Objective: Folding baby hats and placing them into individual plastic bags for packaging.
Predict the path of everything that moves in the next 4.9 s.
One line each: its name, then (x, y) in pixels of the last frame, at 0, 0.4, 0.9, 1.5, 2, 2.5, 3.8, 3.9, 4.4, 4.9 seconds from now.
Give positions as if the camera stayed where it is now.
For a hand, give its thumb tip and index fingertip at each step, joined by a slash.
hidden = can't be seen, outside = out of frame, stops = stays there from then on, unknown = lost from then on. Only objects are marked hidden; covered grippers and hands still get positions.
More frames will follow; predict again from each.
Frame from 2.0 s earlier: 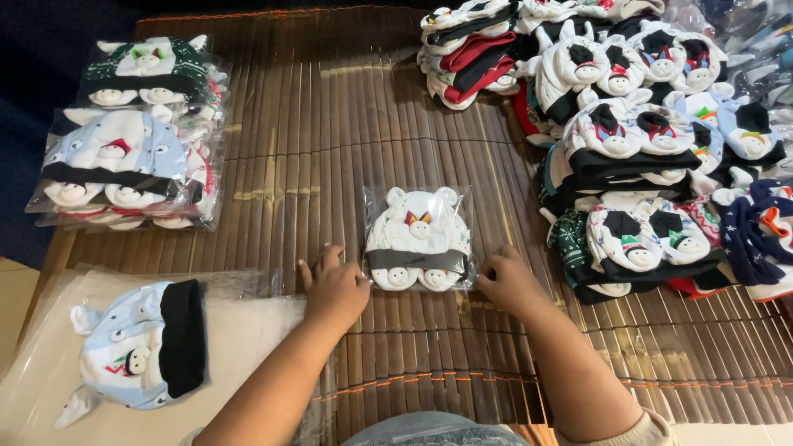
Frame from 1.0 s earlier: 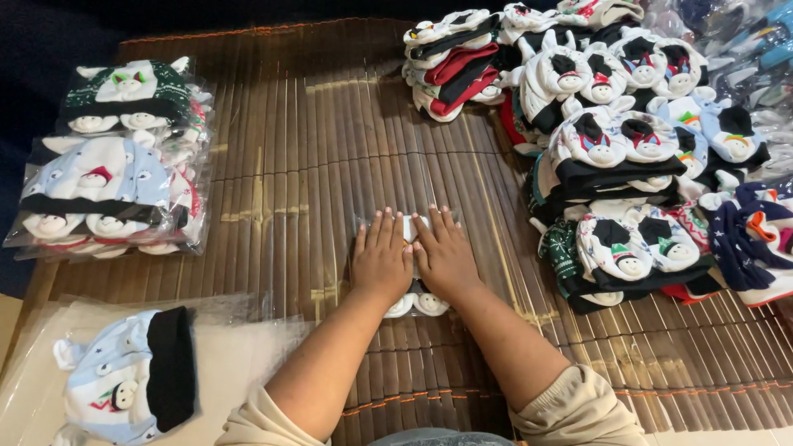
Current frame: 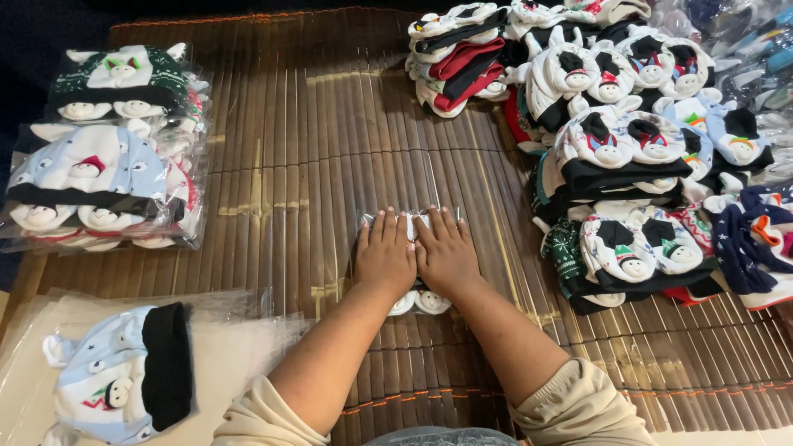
bagged white hat and booties set: (413, 263) (413, 263) (413, 263) (413, 263) (413, 263) (411, 266) (409, 270) (410, 273) (403, 274) (352, 254)
left hand: (411, 247)/(401, 215) (410, 246)/(401, 217) (409, 249)/(395, 216) (410, 248)/(388, 212) (411, 239)/(381, 213) (377, 222)/(374, 206) (370, 266)/(368, 269) (371, 267)/(369, 269) (366, 271)/(356, 269) (317, 250)/(303, 250)
right hand: (420, 246)/(416, 218) (419, 244)/(416, 219) (417, 246)/(415, 220) (414, 239)/(421, 212) (416, 238)/(432, 211) (428, 232)/(445, 200) (413, 326)/(403, 283) (412, 330)/(400, 289) (420, 338)/(408, 290) (443, 308)/(439, 276)

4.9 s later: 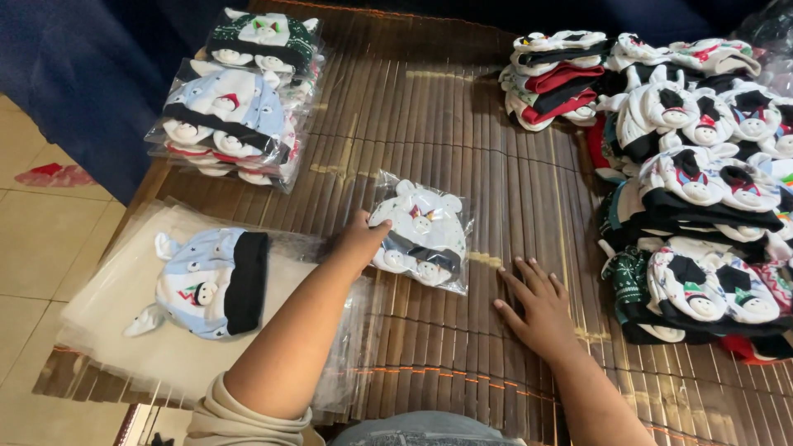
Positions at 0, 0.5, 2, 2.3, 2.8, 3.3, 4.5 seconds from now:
bagged white hat and booties set: (420, 232) (389, 201) (367, 93) (369, 90) (366, 97) stops
white patterned baby hat with black brim: (712, 310) (712, 310) (712, 310) (712, 310) (712, 310) (712, 310) (730, 278)
white baby bootie: (688, 285) (688, 285) (688, 285) (688, 285) (688, 285) (688, 285) (698, 257)
white baby bootie: (743, 290) (743, 290) (743, 290) (743, 290) (743, 290) (743, 290) (752, 272)
left hand: (388, 221)/(373, 220) (353, 190)/(337, 183) (386, 105)/(367, 84) (405, 117)/(386, 88) (413, 123)/(396, 90) (536, 238)/(524, 208) (687, 281)/(709, 266)
right hand: (497, 302)/(499, 272) (498, 302)/(501, 269) (499, 301)/(509, 264) (500, 301)/(511, 263) (500, 298)/(510, 263) (512, 302)/(519, 271) (767, 314)/(757, 283)

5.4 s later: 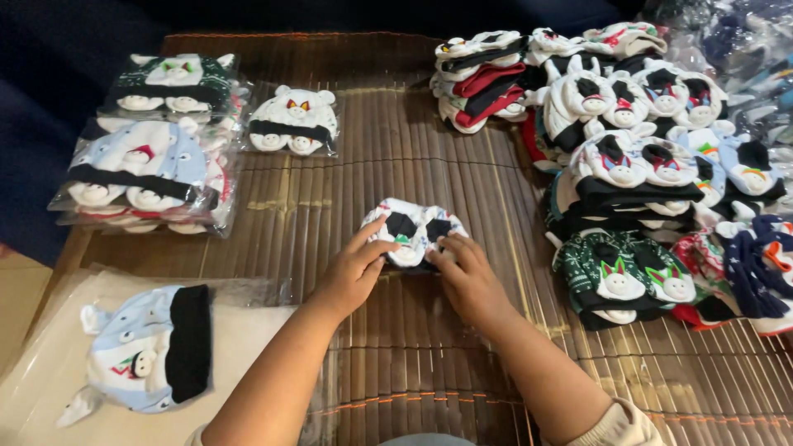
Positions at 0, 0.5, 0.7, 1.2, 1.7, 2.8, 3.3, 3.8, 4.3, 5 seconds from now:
white patterned baby hat with black brim: (415, 243) (390, 257) (394, 268) (394, 268) (394, 268) (401, 269) (400, 268) (406, 270) (408, 266) (413, 266)
white baby bootie: (398, 232) (376, 269) (380, 273) (309, 245) (322, 261) stops
white baby bootie: (442, 233) (414, 264) (424, 269) (440, 267) (476, 249) stops
left hand: (379, 258)/(397, 249) (382, 308)/(377, 258) (385, 303)/(390, 266) (307, 255)/(301, 235) (325, 297)/(332, 264) (401, 253)/(390, 224) (410, 279)/(402, 242) (413, 284)/(406, 246) (422, 312)/(421, 275) (408, 308)/(415, 283)
right hand: (440, 264)/(429, 254) (409, 308)/(407, 277) (423, 307)/(413, 278) (461, 280)/(453, 269) (483, 276)/(481, 250) (431, 309)/(434, 308) (432, 272)/(432, 266) (429, 222)/(431, 216) (444, 231)/(447, 223) (471, 296)/(471, 257)

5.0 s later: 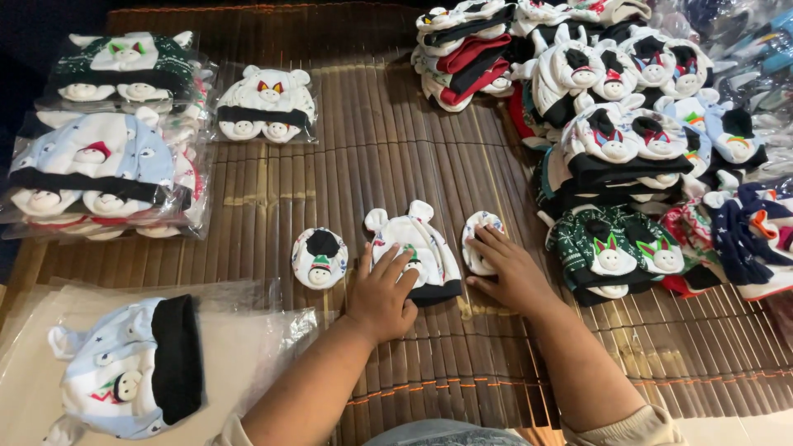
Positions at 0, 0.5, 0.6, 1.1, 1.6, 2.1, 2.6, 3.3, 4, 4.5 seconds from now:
white patterned baby hat with black brim: (413, 256) (413, 255) (413, 256) (416, 249) (410, 246) (412, 237) stops
white baby bootie: (482, 240) (491, 235) (504, 237) (421, 287) (406, 291) (425, 274) (430, 273) (435, 280) stops
left hand: (408, 299)/(414, 274) (411, 276)/(412, 264) (412, 274)/(410, 262) (404, 279)/(404, 261) (397, 263)/(399, 253) (409, 265)/(409, 260) (409, 274)/(416, 256) (400, 270)/(409, 254) (352, 282)/(346, 252) (417, 264)/(410, 259)
right hand: (470, 282)/(469, 242) (499, 260)/(496, 230) (509, 244)/(510, 220) (434, 301)/(414, 282) (413, 308)/(395, 292) (434, 282)/(426, 266) (437, 273)/(431, 266) (452, 273)/(437, 264) (335, 298)/(310, 252) (328, 276)/(315, 249)

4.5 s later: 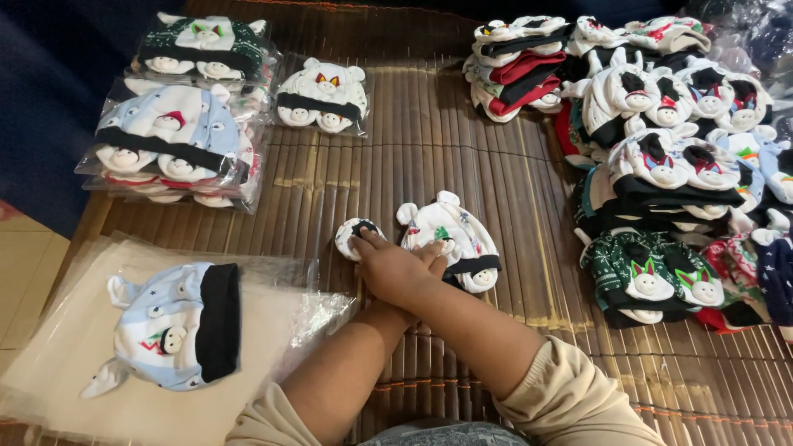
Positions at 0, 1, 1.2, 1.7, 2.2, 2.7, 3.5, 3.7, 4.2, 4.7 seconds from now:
white baby bootie: (356, 238) (437, 259) (436, 262) (429, 274) (430, 267) (437, 282) (427, 289) stops
left hand: (450, 265)/(444, 259) (423, 257)/(417, 244) (415, 250)/(426, 233) (423, 246)/(431, 224) (427, 256)/(436, 235) (419, 254)/(439, 234) (393, 269)/(409, 252) (391, 270)/(406, 259) (412, 286)/(414, 277) (402, 245)/(400, 235)
right hand: (364, 264)/(355, 237) (442, 286)/(427, 263) (439, 289)/(424, 267) (435, 288)/(425, 265) (423, 287)/(426, 275) (451, 290)/(438, 272) (485, 273)/(485, 263) (478, 278)/(482, 274) (479, 293)/(479, 279) (478, 246)/(479, 241)

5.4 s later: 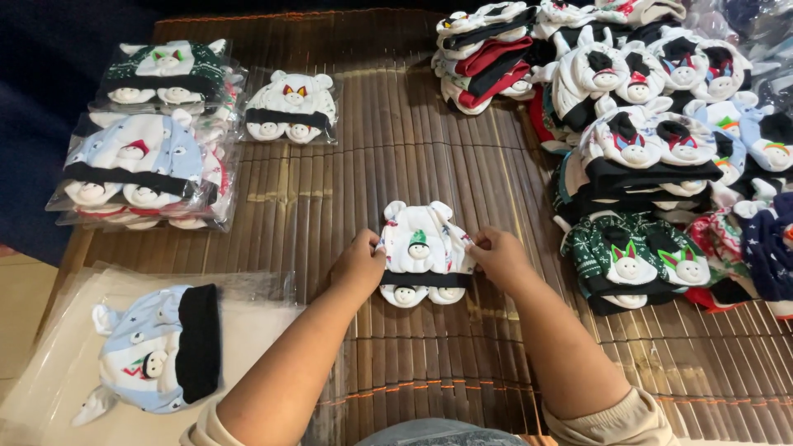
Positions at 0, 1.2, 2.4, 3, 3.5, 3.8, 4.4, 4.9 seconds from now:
clear plastic bag: hidden hidden (221, 374) (259, 364) (278, 354) (291, 348) (405, 263) (431, 265)
light blue baby hat with black brim: (159, 348) (159, 348) (159, 348) (159, 348) (160, 338) (158, 338) (137, 329) (103, 317)
left hand: (383, 251)/(379, 245) (406, 255)/(378, 222) (270, 353)/(268, 325) (264, 375)/(249, 333) (257, 368)/(233, 329) (255, 368)/(230, 327) (243, 361)/(212, 321) (207, 355)/(180, 312)
right hand: (469, 250)/(475, 248) (425, 241)/(439, 211) (302, 359)/(298, 294) (311, 327)/(309, 283) (336, 304)/(336, 257) (356, 296)/(350, 252) (482, 243)/(477, 206) (504, 245)/(502, 218)

